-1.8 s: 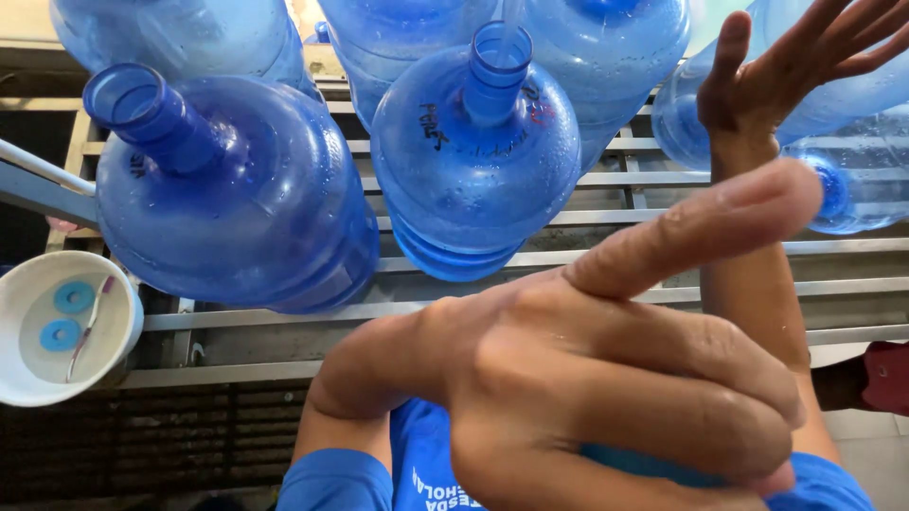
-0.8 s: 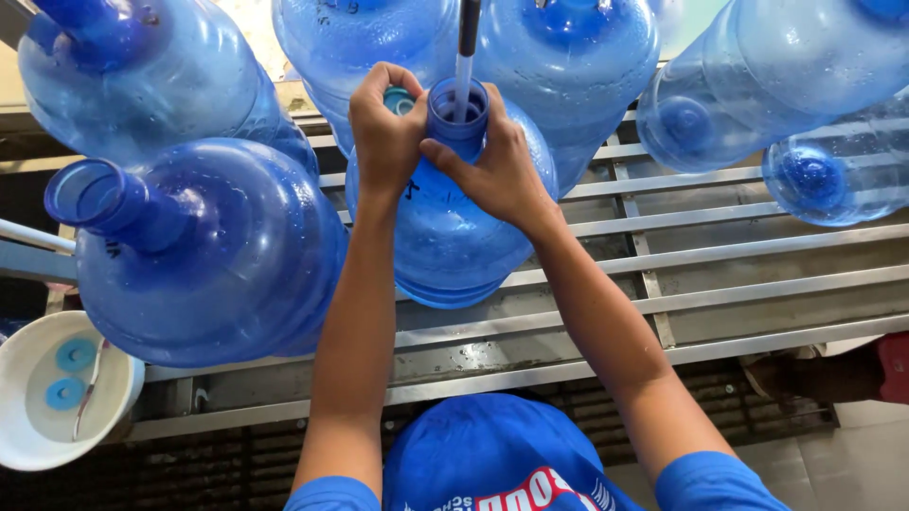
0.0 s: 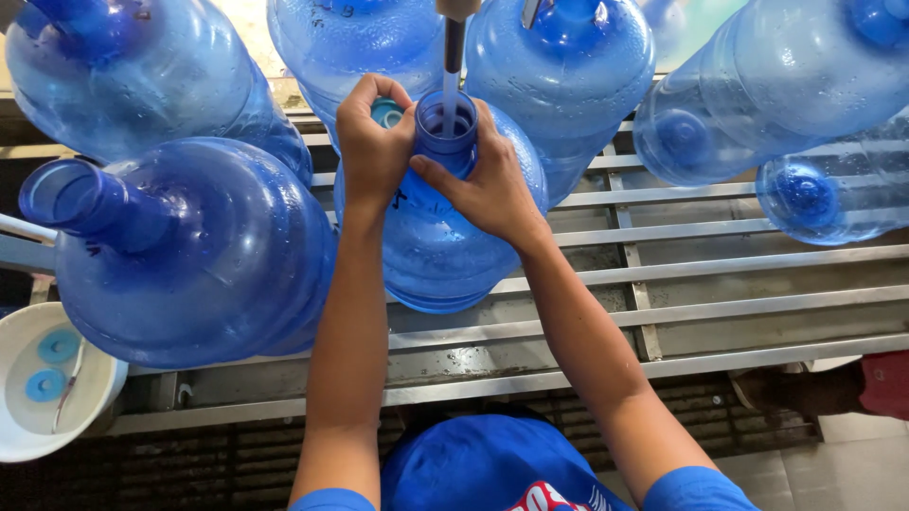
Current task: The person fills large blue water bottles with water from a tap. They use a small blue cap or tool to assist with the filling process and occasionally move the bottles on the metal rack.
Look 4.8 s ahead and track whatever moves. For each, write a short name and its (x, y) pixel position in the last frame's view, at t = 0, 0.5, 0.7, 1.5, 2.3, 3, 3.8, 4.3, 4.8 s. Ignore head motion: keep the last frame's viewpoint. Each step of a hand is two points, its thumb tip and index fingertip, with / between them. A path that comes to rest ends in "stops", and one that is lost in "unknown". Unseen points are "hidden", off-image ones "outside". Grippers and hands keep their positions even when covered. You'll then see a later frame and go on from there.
light blue water bottle with black writing: (442, 213) (449, 218) (447, 219) (452, 233) (476, 272) (453, 269) (435, 250) (415, 249) (423, 253)
small light blue bottle cap: (386, 114) (388, 115) (388, 115) (401, 97) (394, 114) (399, 98) (400, 100) (397, 96) (394, 91)
left hand: (416, 102)/(403, 105) (414, 104)/(403, 106) (415, 104)/(403, 107) (428, 86)/(415, 91) (421, 106)/(412, 107) (420, 90)/(415, 96) (428, 92)/(415, 95) (420, 87)/(407, 90) (418, 88)/(405, 89)
right hand: (416, 164)/(436, 108) (418, 164)/(444, 109) (417, 164)/(441, 111) (420, 147)/(473, 97) (427, 168)/(482, 113) (430, 150)/(477, 107) (435, 132)/(501, 75) (427, 154)/(435, 97) (423, 146)/(434, 117)

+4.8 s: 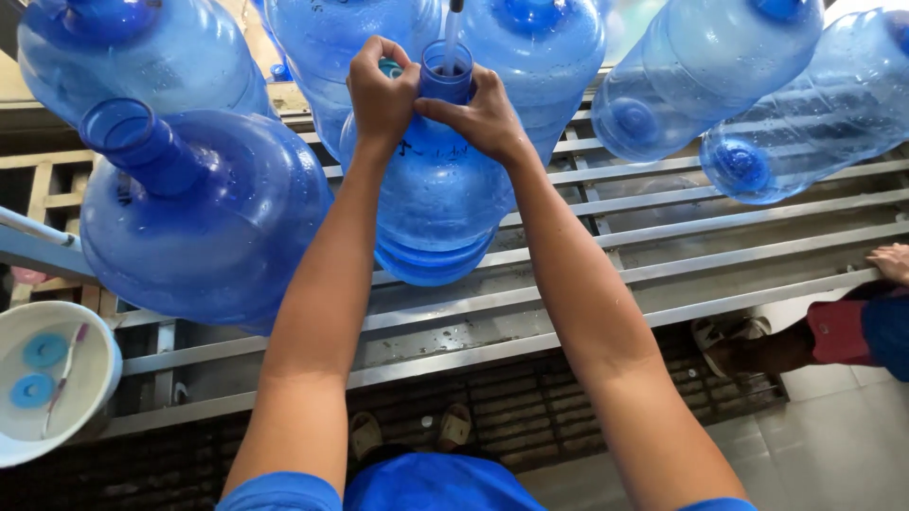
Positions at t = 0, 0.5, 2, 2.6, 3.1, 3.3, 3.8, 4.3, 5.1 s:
light blue water bottle with black writing: (432, 185) (432, 185) (405, 173) (401, 167) (389, 159) (395, 163) (401, 168) stops
small light blue bottle cap: (389, 68) (396, 79) (371, 92) (374, 98) (369, 91) (369, 85) (377, 84) (386, 103) (384, 103)
left hand: (410, 64)/(398, 66) (413, 75)/(403, 70) (402, 113)/(360, 50) (350, 61)/(376, 73) (330, 46)/(369, 75) (331, 44)/(370, 72) (356, 60)/(381, 53) (368, 73)/(396, 79) (373, 76)/(396, 81)
right hand: (420, 108)/(427, 85) (417, 113)/(427, 90) (412, 125)/(418, 94) (409, 123)/(420, 97) (401, 115)/(411, 87) (408, 119)/(417, 91) (415, 123)/(440, 81) (416, 120)/(446, 77) (420, 124)/(445, 84)

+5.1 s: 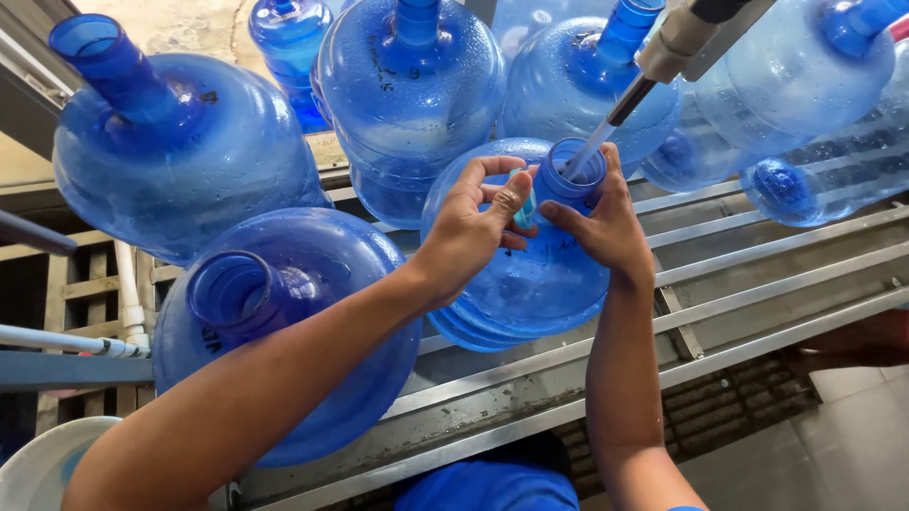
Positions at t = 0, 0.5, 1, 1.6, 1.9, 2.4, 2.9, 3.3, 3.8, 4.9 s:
light blue water bottle with black writing: (517, 258) (517, 253) (518, 255) (518, 253) (519, 250) (525, 249) (527, 249) (524, 243) (525, 245) (545, 254)
small light blue bottle cap: (523, 199) (524, 203) (526, 205) (527, 209) (527, 210) (529, 215) (533, 220) (528, 217) (533, 219) hidden
left hand: (525, 177)/(525, 167) (532, 186)/(531, 172) (533, 187)/(533, 173) (538, 195)/(533, 178) (538, 198)/(532, 179) (541, 200)/(533, 183) (543, 204)/(536, 186) (540, 204)/(528, 188) (543, 204)/(531, 187) (539, 145)/(531, 175)
right hand: (542, 206)/(567, 160) (539, 205)/(565, 156) (540, 207)/(569, 154) (542, 207)/(573, 161) (544, 208)/(567, 154) (555, 219)/(566, 143) (554, 215)/(563, 145) (555, 223)/(556, 151) (556, 220)/(556, 150) (558, 228)/(569, 168)

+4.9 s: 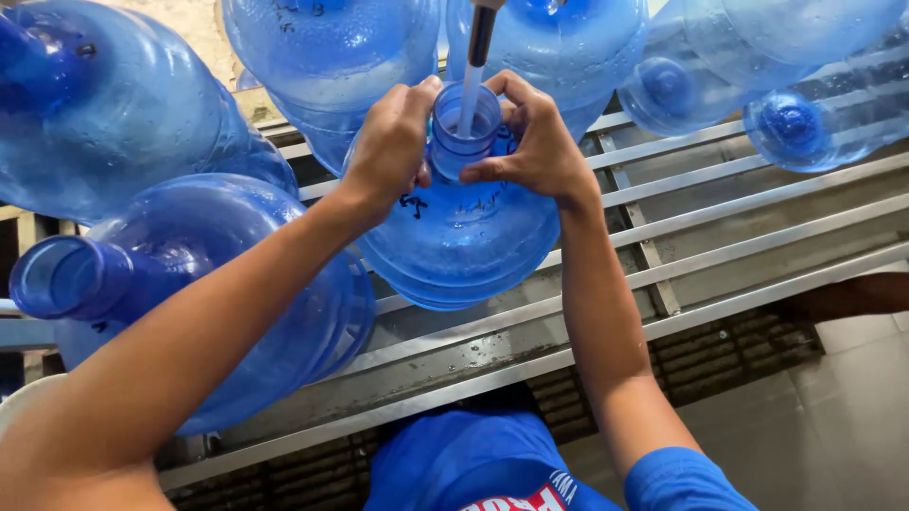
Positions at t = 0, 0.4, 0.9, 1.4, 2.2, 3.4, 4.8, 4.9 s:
metal tap lever: outside outside (578, 1) outside outside outside outside outside
left hand: (430, 82)/(434, 119) (435, 86)/(431, 123) (429, 91)/(422, 127) (432, 96)/(431, 123) (426, 97)/(429, 118) (428, 102)/(410, 88) (399, 100)/(382, 73) (400, 99)/(383, 75)
right hand: (460, 180)/(474, 109) (469, 180)/(483, 114) (612, 70)/(564, 10) (599, 14)/(590, 43) outside/(565, 18) (694, 31)/(659, 95) (687, 39)/(657, 105) (690, 38)/(658, 107)

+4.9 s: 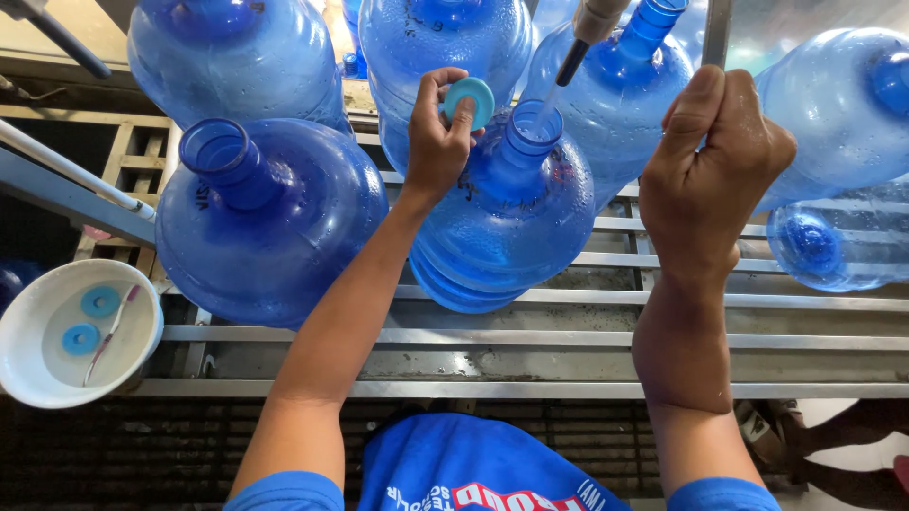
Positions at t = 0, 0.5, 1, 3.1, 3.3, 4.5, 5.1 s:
dark blue water bottle: (270, 221) (270, 221) (270, 221) (270, 221) (270, 221) (501, 213) (477, 290)
small light blue bottle cap: (469, 104) (485, 104) (533, 109) hidden hidden hidden hidden
metal tap lever: (717, 33) (723, 25) (764, 49) (764, 49) (764, 49) (697, 65) (845, 49)
left hand: (472, 96)/(464, 74) (482, 96)/(483, 80) (530, 102)/(510, 64) (738, 346)/(738, 280) (455, 242)/(409, 227) (610, 147)/(575, 128) (529, 339)/(518, 292)
right hand: (712, 73)/(680, 132) (728, 62)/(694, 128) (547, 113)/(518, 119) unknown

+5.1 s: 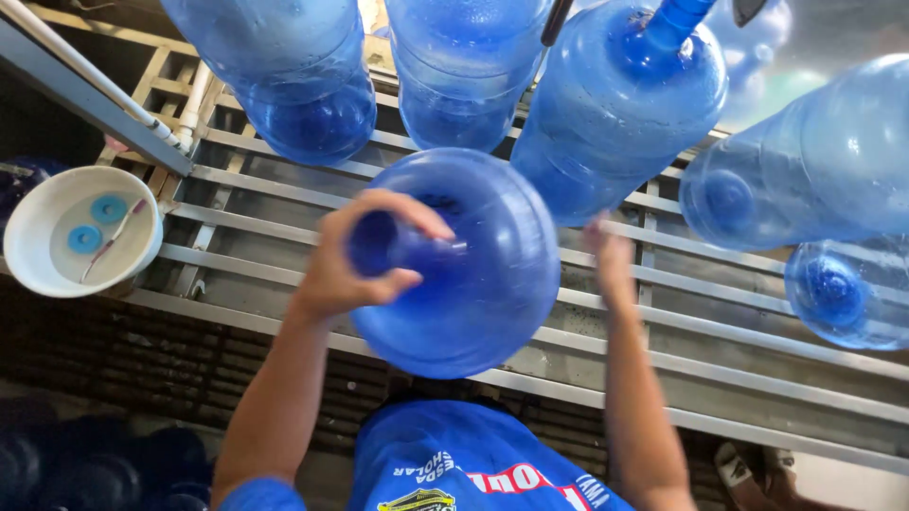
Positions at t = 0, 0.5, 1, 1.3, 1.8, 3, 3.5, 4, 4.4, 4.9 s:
dark blue water bottle: (452, 263) (525, 273) (458, 304) (644, 241) (757, 264) (528, 274) (493, 196) (473, 225) stops
metal tap lever: (747, 11) (747, 11) (747, 11) (747, 11) (747, 11) hidden (644, 42) hidden hidden hidden
pink and white toothbrush: (112, 240) (112, 240) (112, 240) (112, 240) (112, 240) (112, 240) (112, 240) (112, 240) (112, 240) (233, 278)
left hand: (417, 270)/(412, 219) (226, 278)/(236, 236) (280, 258)/(270, 221) (365, 228)/(386, 221) (499, 251)/(523, 252) (441, 128)/(362, 59) (560, 80)/(488, 18) (403, 200)/(358, 170) (204, 286)/(190, 277) (182, 301)/(177, 303)
right hand: (605, 218)/(579, 233) (675, 328)/(639, 332) (643, 354)/(616, 367) (880, 355)/(866, 366) (830, 427)/outside unknown

